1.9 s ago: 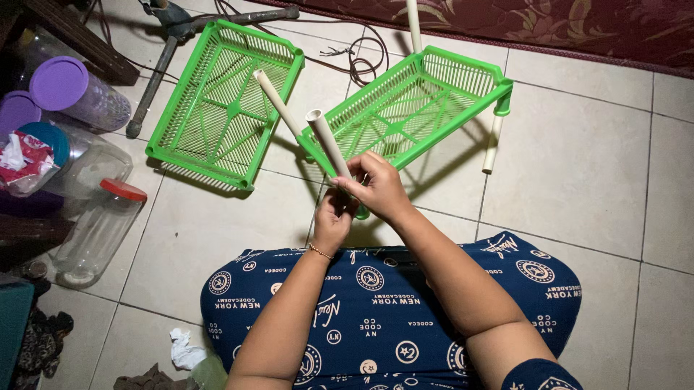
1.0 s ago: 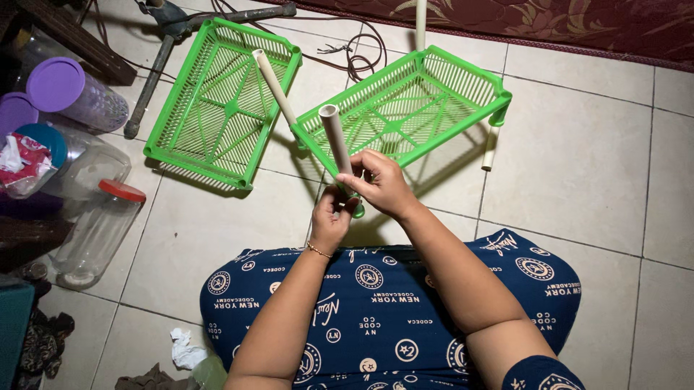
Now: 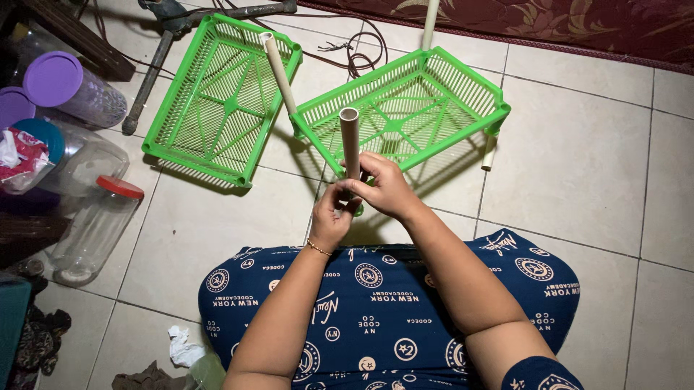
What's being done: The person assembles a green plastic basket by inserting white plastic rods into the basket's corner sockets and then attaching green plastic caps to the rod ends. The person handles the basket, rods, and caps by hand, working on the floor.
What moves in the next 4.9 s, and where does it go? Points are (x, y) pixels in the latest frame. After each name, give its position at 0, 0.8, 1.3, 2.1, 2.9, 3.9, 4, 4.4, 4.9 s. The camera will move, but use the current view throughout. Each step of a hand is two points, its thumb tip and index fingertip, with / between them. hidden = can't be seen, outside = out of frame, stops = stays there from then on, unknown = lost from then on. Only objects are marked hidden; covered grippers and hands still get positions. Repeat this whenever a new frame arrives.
white plastic rod: (350, 145) (350, 144) (347, 143) (345, 144) (344, 142) (344, 142) (344, 143) (346, 141) (361, 130)
right hand: (346, 184)/(345, 165) (346, 184)/(353, 170) (343, 189)/(353, 171) (341, 193)/(351, 169) (343, 189)/(349, 168) (343, 192)/(346, 168) (344, 198)/(348, 168) (344, 191)/(347, 167) (353, 180)/(356, 160)

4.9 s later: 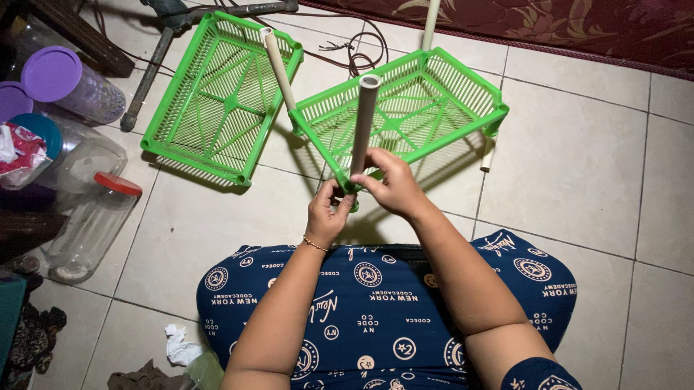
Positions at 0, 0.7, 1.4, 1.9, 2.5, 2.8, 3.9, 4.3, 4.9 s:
green plastic basket with feet: (394, 117) (383, 119) (366, 124) (361, 126) (355, 126) (324, 139) (295, 137) (302, 141) (291, 117)
white plastic rod: (363, 128) (535, 125) (508, 133) stops
white plastic rod: (430, 24) (430, 24) (443, 21) (443, 28) (441, 45) (418, 73) (433, 170) (430, 179) (422, 142)
white plastic rod with notched end: (279, 68) (279, 68) (269, 34) (266, 34) (269, 21) (254, 35) (340, 6) (354, 51) (356, 36)
left hand: (353, 193)/(348, 187) (330, 187)/(327, 179) (291, 188)/(289, 173) (284, 187)/(284, 174) (256, 183)/(255, 166) (263, 195)/(265, 191) (322, 201)/(339, 179) (338, 189)/(355, 179) (340, 171)/(360, 170)
right hand: (353, 178)/(356, 158) (511, 158)/(518, 157) (493, 163)/(503, 164) (496, 133)/(503, 144) (437, 152)/(440, 151) (404, 171)/(408, 174) (338, 233)/(334, 227) (337, 220)/(337, 224) (405, 164)/(405, 149)

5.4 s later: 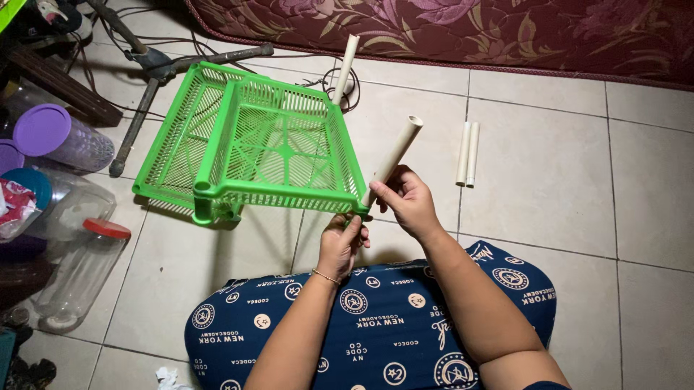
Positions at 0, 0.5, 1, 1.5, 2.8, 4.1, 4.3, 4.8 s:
right hand: (375, 185)/(379, 182) (370, 193)/(374, 188) (373, 193)/(372, 189) (368, 200)/(371, 187) stops

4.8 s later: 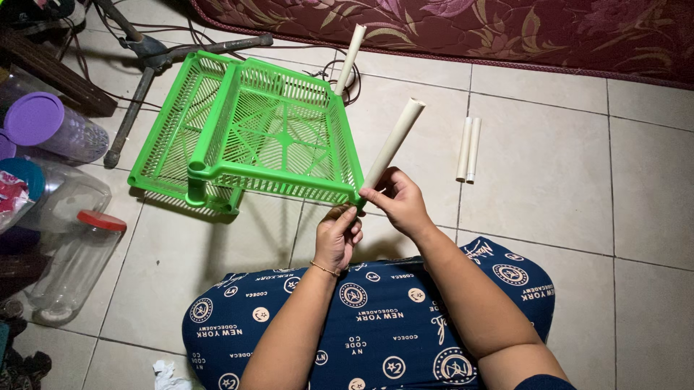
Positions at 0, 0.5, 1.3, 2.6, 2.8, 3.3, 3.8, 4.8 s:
green plastic basket with feet: (280, 136) (279, 136) hidden (281, 137) (282, 138) (286, 135) (284, 134) (255, 150)
white plastic rod: (393, 144) (391, 141) (393, 141) (428, 121) (476, 116) (495, 150) (486, 144) (475, 151)
white plastic rod with notched end: (349, 60) (348, 59) hidden (350, 58) (351, 60) (357, 52) (355, 49) (372, 97)
right hand: (366, 191)/(371, 181) (368, 190)/(369, 182) (367, 190)/(370, 181) (412, 162)/(411, 154) (460, 150)/(464, 148) (480, 179)/(488, 182) (479, 170)/(486, 171) (391, 160)/(399, 146)

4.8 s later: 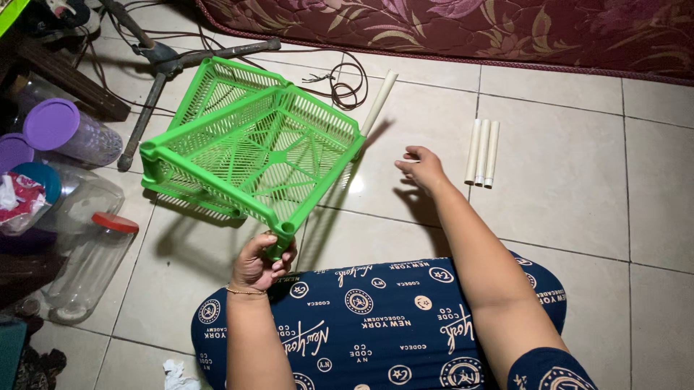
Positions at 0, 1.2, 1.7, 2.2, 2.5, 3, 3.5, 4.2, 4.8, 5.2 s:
green plastic basket with feet: (264, 157) (272, 161) (293, 161) (266, 142) (262, 132) (245, 133) (244, 123) stops
white plastic rod with notched end: (378, 103) (378, 99) (435, 141) (414, 172) (403, 175) (393, 170) stops
left hand: (270, 236)/(289, 236) (295, 239)/(289, 229) (269, 267)/(266, 238) (343, 227)/(332, 208) (357, 218)/(347, 207) (348, 217)/(346, 211) (342, 218)/(341, 216) stops
right hand: (399, 165)/(407, 151) (379, 146)/(404, 130) (399, 152)/(403, 147) (377, 188)/(380, 188) (367, 188)/(371, 192) (364, 181)/(369, 186) (364, 184)/(368, 191) (361, 188)/(364, 192) stops

